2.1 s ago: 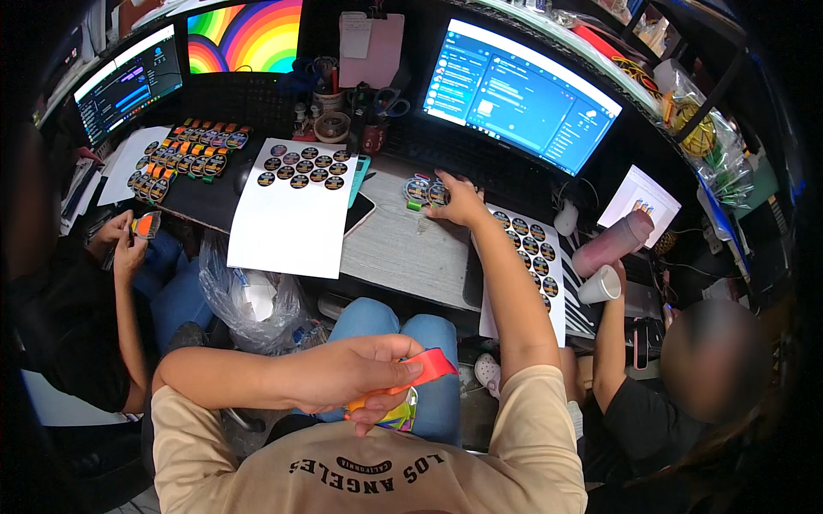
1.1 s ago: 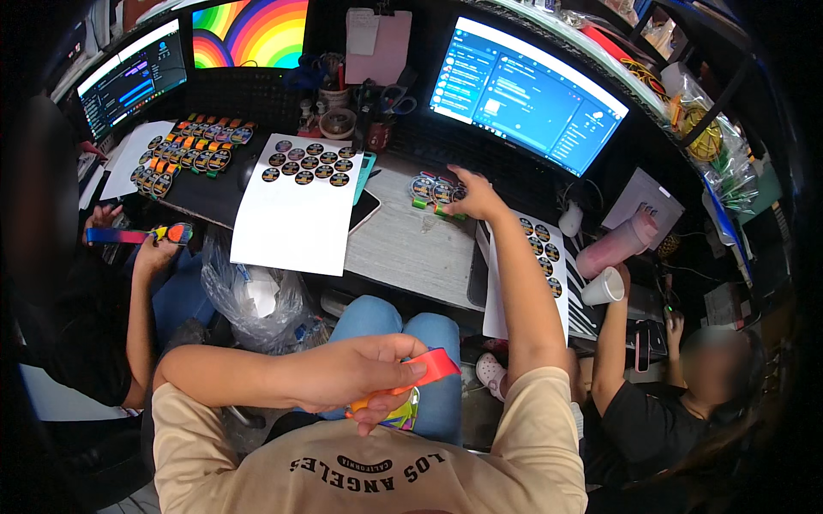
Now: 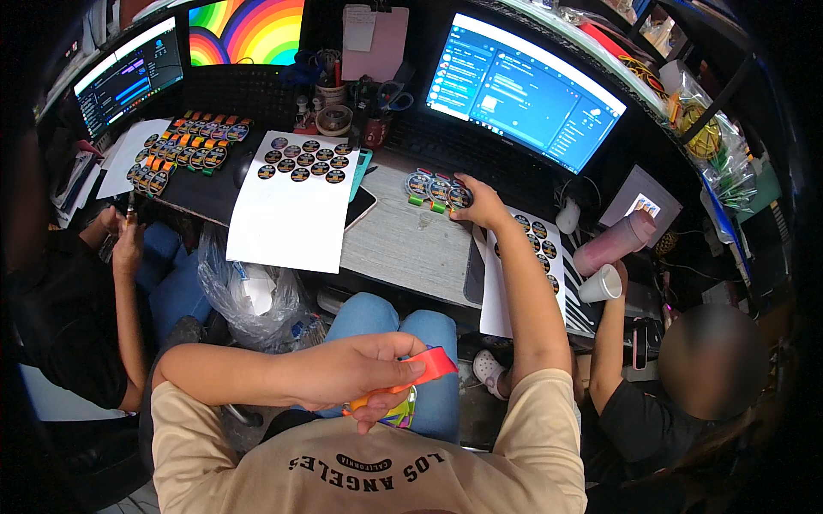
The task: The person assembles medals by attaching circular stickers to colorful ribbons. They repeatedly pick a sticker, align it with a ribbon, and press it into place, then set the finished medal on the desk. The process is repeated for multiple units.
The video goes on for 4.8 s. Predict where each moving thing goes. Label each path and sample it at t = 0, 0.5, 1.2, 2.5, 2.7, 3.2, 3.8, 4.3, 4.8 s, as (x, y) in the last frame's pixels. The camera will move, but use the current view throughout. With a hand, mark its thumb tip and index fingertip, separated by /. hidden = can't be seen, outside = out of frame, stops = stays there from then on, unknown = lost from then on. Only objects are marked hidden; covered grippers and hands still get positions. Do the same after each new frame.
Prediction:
round medal with folded green ribbon: (460, 197) (459, 194) (442, 188) (442, 186) (440, 187) (466, 184) (423, 180) (435, 172) (462, 190)
medal with rainbow ribbon: hidden hidden (415, 374) (408, 297) stops
right hand: (454, 218)/(458, 175) (454, 215)/(458, 174) (435, 198)/(436, 170) (434, 198)/(435, 179) (431, 201)/(432, 178) (455, 183)/(458, 170) (414, 187)/(419, 172) (427, 175)/(429, 162) (453, 195)/(456, 181)

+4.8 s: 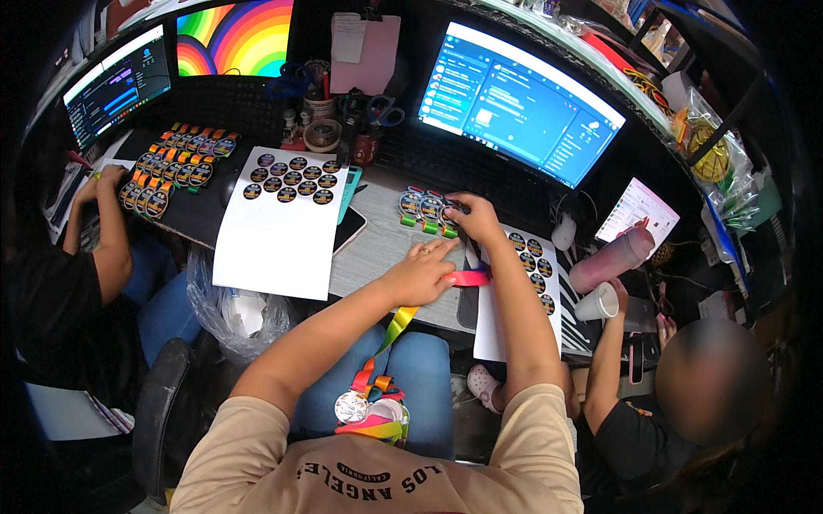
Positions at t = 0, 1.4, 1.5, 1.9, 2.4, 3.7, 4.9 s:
medal with rainbow ribbon: (400, 323) (405, 321) (404, 322) (405, 323) (405, 323) (408, 318) (475, 371)
left hand: (451, 283)/(448, 275) (455, 273)/(447, 267) (455, 273)/(447, 266) (455, 273)/(449, 265) (455, 274)/(449, 264) (452, 269)/(448, 262) (537, 363)/(527, 371)
right hand: (446, 213)/(449, 198) (447, 213)/(449, 198) (446, 213)/(448, 195) (454, 206)/(449, 191) (458, 206)/(452, 190) (474, 199)/(469, 187) (572, 290)/(569, 277)

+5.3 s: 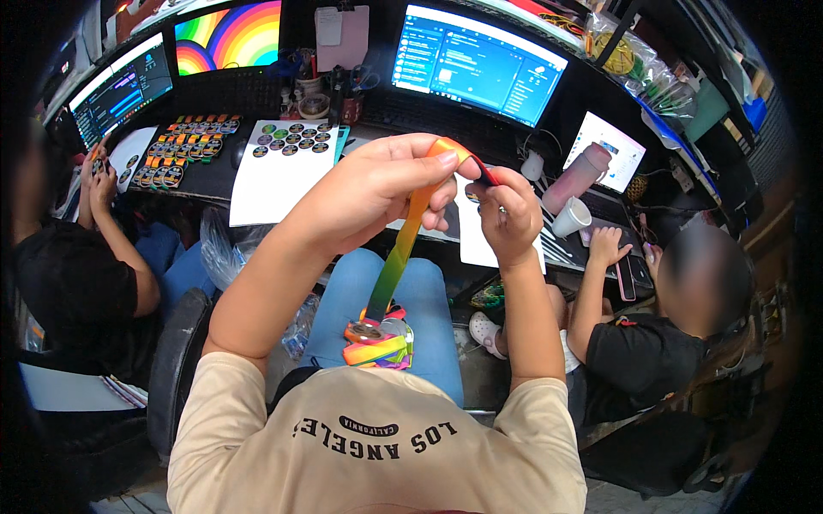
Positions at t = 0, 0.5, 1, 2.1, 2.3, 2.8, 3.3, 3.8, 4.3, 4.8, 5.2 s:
medal with rainbow ribbon: (414, 218) (404, 215) (406, 226) (438, 229) (433, 237) (444, 224) (457, 240) (466, 266) (424, 283) (367, 242) (406, 258)
white sheet of round black stickers: (478, 226) (478, 226) (478, 226) (478, 226) (478, 226) (478, 226) (478, 226) (478, 226) (478, 226) (448, 275) (388, 331)
left hand: (453, 150)/(473, 173) (447, 153)/(470, 180) (448, 163)/(467, 190) (456, 181)/(465, 140) (467, 187)/(474, 149) (457, 178)/(459, 130) (438, 216)/(458, 175) (403, 242)/(439, 271) (420, 289)/(432, 256) (364, 242)/(367, 219) (404, 260)/(408, 232)
right hand: (470, 187)/(494, 184) (461, 195)/(478, 188) (481, 194)/(490, 190) (416, 290)/(420, 275) (403, 293)/(413, 277) (424, 277)/(431, 266) (427, 287)/(426, 280) (479, 267)/(483, 276) (473, 264)/(461, 239) (447, 347)/(425, 326) (444, 321)/(434, 289)

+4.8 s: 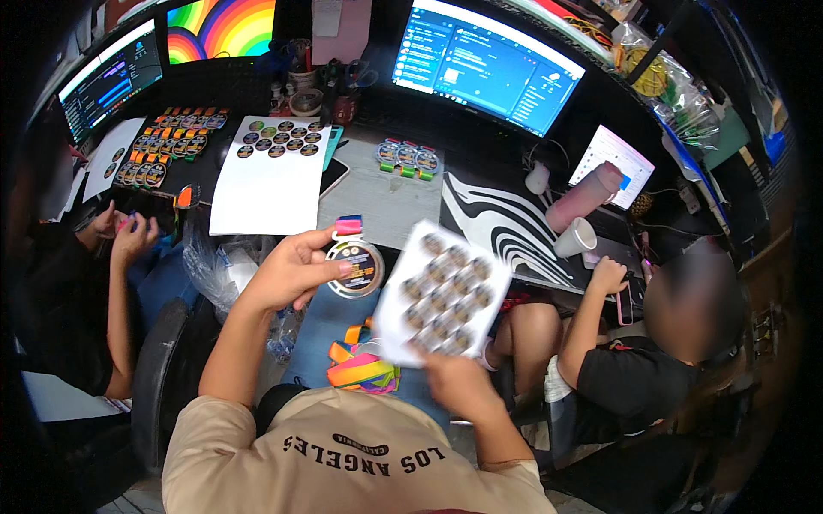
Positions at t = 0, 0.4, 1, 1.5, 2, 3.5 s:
medal with rainbow ribbon: (354, 267) (396, 287) (413, 287) (422, 265) (452, 175) (444, 170)
white sheet of round black stickers: (441, 298) (375, 352) stops
left hand: (350, 269)/(355, 239) (393, 292)/(400, 256) (408, 284)/(417, 263) (421, 268)/(425, 247) (449, 220)/(448, 199) (463, 208)/(451, 188)
right hand: (436, 372)/(414, 349) (434, 355)/(426, 318) (425, 281)/(439, 276) (434, 259)/(448, 243) (457, 173)/(464, 168) (448, 170)/(454, 167)

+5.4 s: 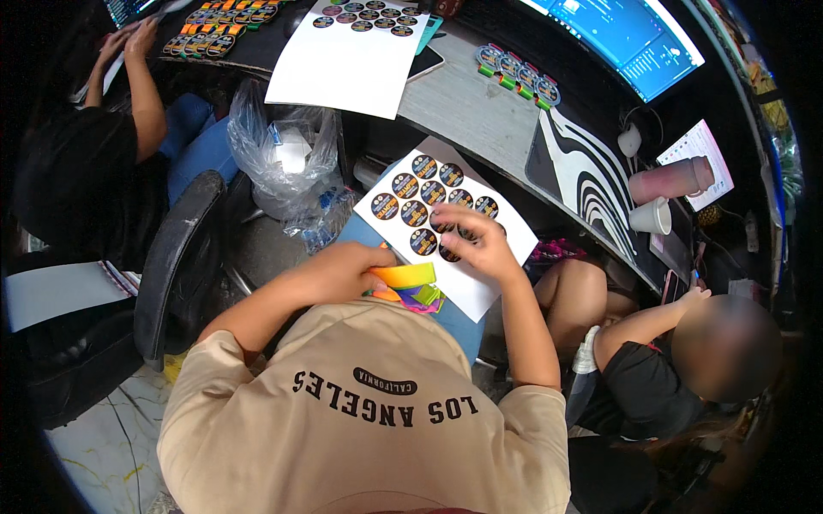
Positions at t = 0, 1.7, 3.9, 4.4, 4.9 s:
medal with rainbow ribbon: (403, 275) (385, 238) hidden hidden hidden
left hand: (379, 287)/(388, 272) (425, 261)/(430, 256) unknown
right hand: (446, 241)/(438, 223) (479, 249)/(490, 231) (476, 257)/(482, 255) stops

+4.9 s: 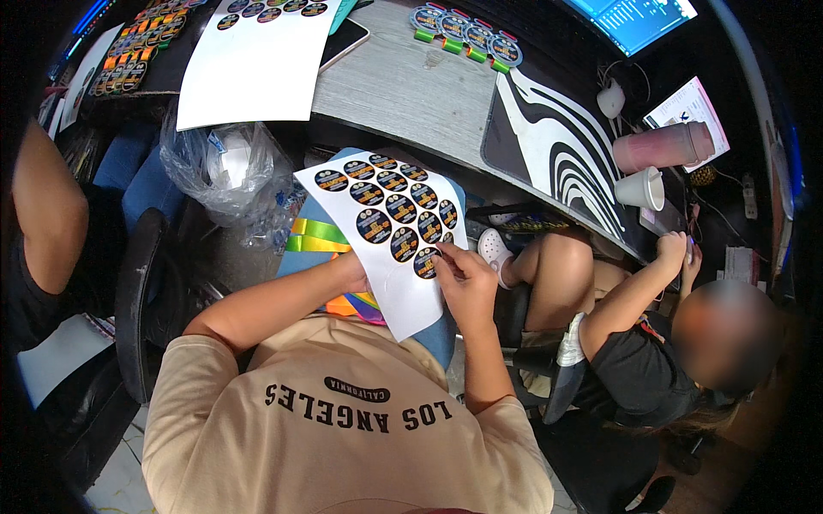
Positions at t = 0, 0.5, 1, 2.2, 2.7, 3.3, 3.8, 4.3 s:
white sheet of round black stickers: (392, 229) (397, 230) (398, 231) stops

